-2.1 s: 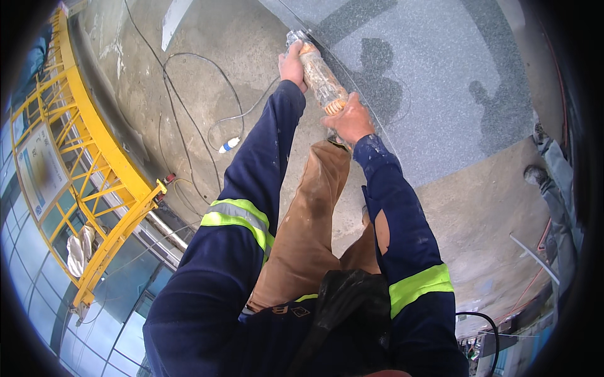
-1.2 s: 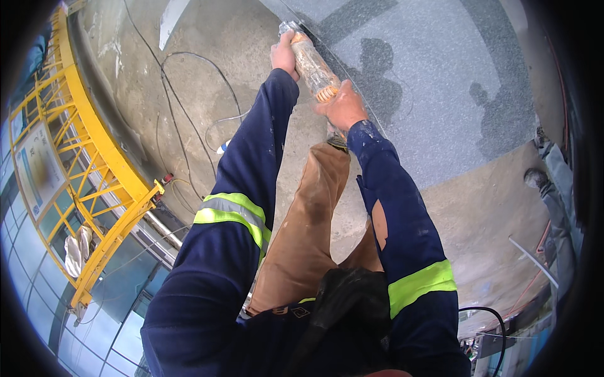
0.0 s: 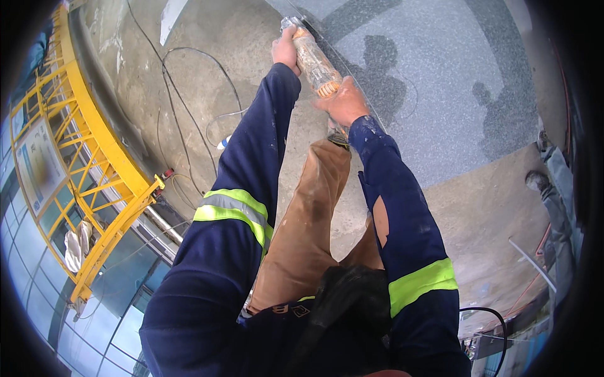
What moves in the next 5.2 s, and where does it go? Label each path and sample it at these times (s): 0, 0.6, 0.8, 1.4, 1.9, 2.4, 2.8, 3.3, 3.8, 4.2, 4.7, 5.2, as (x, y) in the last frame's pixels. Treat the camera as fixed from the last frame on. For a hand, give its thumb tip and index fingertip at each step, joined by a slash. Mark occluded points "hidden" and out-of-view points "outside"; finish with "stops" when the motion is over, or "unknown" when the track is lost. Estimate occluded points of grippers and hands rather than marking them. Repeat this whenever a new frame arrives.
dusty orange angle grinder: (316, 65) (324, 78) (327, 82) (317, 65) (327, 80) (331, 86) (330, 84) (321, 69) (329, 84) (321, 71) (329, 85) (333, 88)
left hand: (292, 27)/(296, 33) (295, 39)/(306, 42) (298, 42)/(309, 46) (292, 27)/(293, 34) (299, 39)/(310, 43) (303, 44)/(311, 50) (302, 43)/(314, 48) (293, 30)/(304, 34) (301, 43)/(312, 48) (293, 32)/(304, 36) (302, 43)/(312, 47) (305, 45)/(314, 51)
right hand: (313, 103)/(340, 89) (324, 120)/(349, 104) (327, 123)/(351, 108) (318, 108)/(343, 90) (326, 121)/(349, 107) (332, 126)/(355, 113) (330, 126)/(353, 113) (323, 107)/(347, 92) (330, 125)/(352, 111) (324, 110)/(346, 96) (330, 124)/(353, 112) (332, 129)/(356, 115)

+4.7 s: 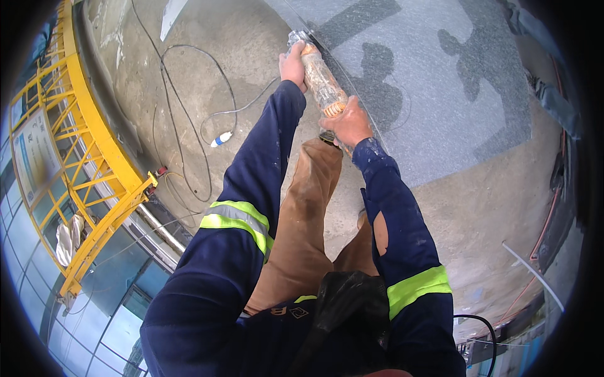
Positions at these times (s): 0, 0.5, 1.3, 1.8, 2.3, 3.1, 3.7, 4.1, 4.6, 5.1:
dusty orange angle grinder: (322, 83) (325, 86) (324, 83) (318, 74) (327, 86) (323, 79) (328, 89) (330, 92) (332, 95) (322, 77)
left hand: (296, 42)/(307, 47) (300, 45)/(309, 51) (298, 44)/(308, 50) (294, 34)/(307, 39) (299, 46)/(310, 51) (297, 39)/(308, 44) (300, 47)/(311, 52) (303, 50)/(313, 56) (305, 52)/(314, 58) (297, 37)/(307, 42)
right hand: (321, 121)/(345, 110) (323, 125)/(347, 113) (325, 123)/(346, 112) (318, 113)/(340, 101) (324, 125)/(347, 114) (321, 117)/(345, 107) (328, 127)/(351, 115) (327, 131)/(352, 121) (331, 135)/(353, 124) (322, 115)/(345, 104)

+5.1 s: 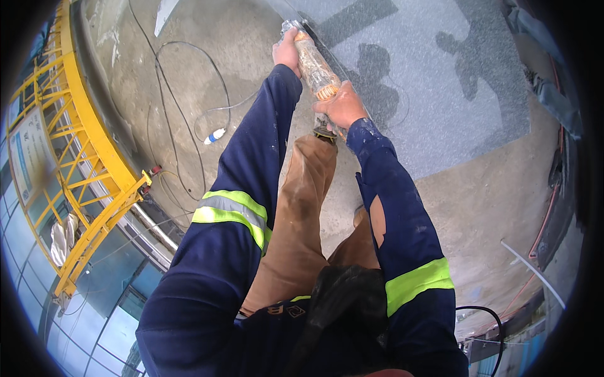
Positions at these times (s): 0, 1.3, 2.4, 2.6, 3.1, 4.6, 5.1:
dusty orange angle grinder: (315, 69) (325, 81) (324, 85) (320, 77) (326, 86) (322, 76) (330, 94)
left hand: (290, 29)/(300, 35) (296, 40)/(306, 45) (296, 44)/(306, 48) (295, 36)/(298, 43) (298, 44)/(308, 49) (296, 36)/(302, 42) (303, 50)/(308, 57)
right hand: (314, 106)/(338, 96) (324, 121)/(346, 109) (323, 124)/(346, 113) (321, 116)/(344, 103) (325, 124)/(347, 113) (322, 114)/(346, 101) (330, 133)/(351, 122)

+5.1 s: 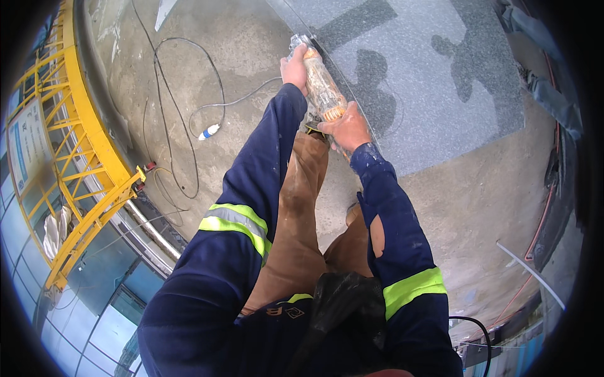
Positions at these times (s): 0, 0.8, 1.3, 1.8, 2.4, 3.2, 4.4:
dusty orange angle grinder: (323, 88) (320, 80) (321, 81) (325, 92) (329, 98) (319, 75) (324, 91)
right hand: (321, 125)/(342, 115) (317, 118)/(339, 107) (317, 119)/(339, 108) (323, 129)/(345, 118) (326, 136)/(348, 126) (319, 112)/(341, 97) (321, 129)/(344, 118)

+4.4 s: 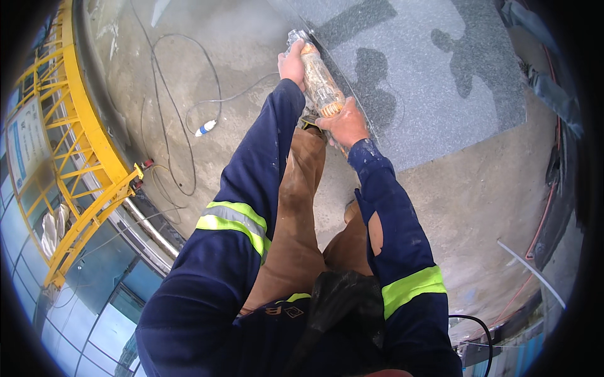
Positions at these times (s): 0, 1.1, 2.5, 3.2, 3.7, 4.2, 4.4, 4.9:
dusty orange angle grinder: (320, 83) (324, 89) (329, 98) (323, 88) (320, 79) (328, 97) (330, 99) (331, 102)
left hand: (294, 42)/(305, 48) (299, 47)/(307, 53) (305, 53)/(304, 61) (298, 46)/(308, 52) (294, 39)/(303, 45) (305, 53)/(305, 60) (307, 54)/(306, 62) (309, 58)/(307, 65)
right hand: (316, 121)/(340, 111) (322, 128)/(344, 117) (326, 136)/(348, 125) (321, 127)/(344, 115) (316, 118)/(339, 106) (325, 136)/(347, 125) (326, 138)/(349, 127) (328, 142)/(350, 131)

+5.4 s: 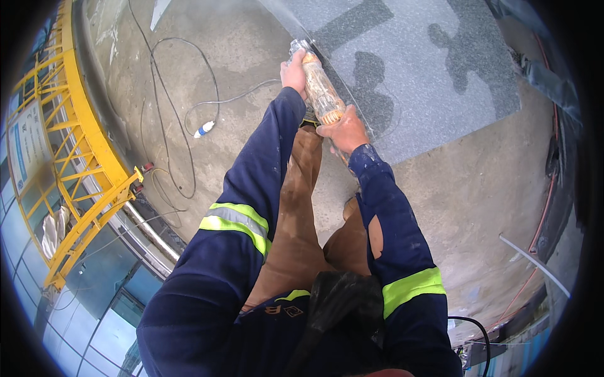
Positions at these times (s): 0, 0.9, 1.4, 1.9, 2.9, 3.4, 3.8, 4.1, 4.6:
dusty orange angle grinder: (321, 90) (323, 97) (313, 77) (283, 90) (284, 137) (319, 113) (325, 99) (324, 95) (322, 90)
left hand: (298, 49)/(302, 58) (302, 55)/(298, 62) (286, 35)/(296, 42) (247, 47)/(263, 47) (234, 86)/(257, 79) (288, 69)/(290, 69) (298, 59)/(298, 60) (297, 55)/(303, 58) (296, 52)/(308, 55)
right hand: (319, 128)/(341, 118) (320, 136)/(343, 125) (310, 113)/(333, 101) (289, 145)/(320, 122) (294, 192)/(322, 167) (319, 157)/(342, 138) (326, 140)/(348, 124) (324, 136)/(346, 120) (323, 131)/(345, 117)

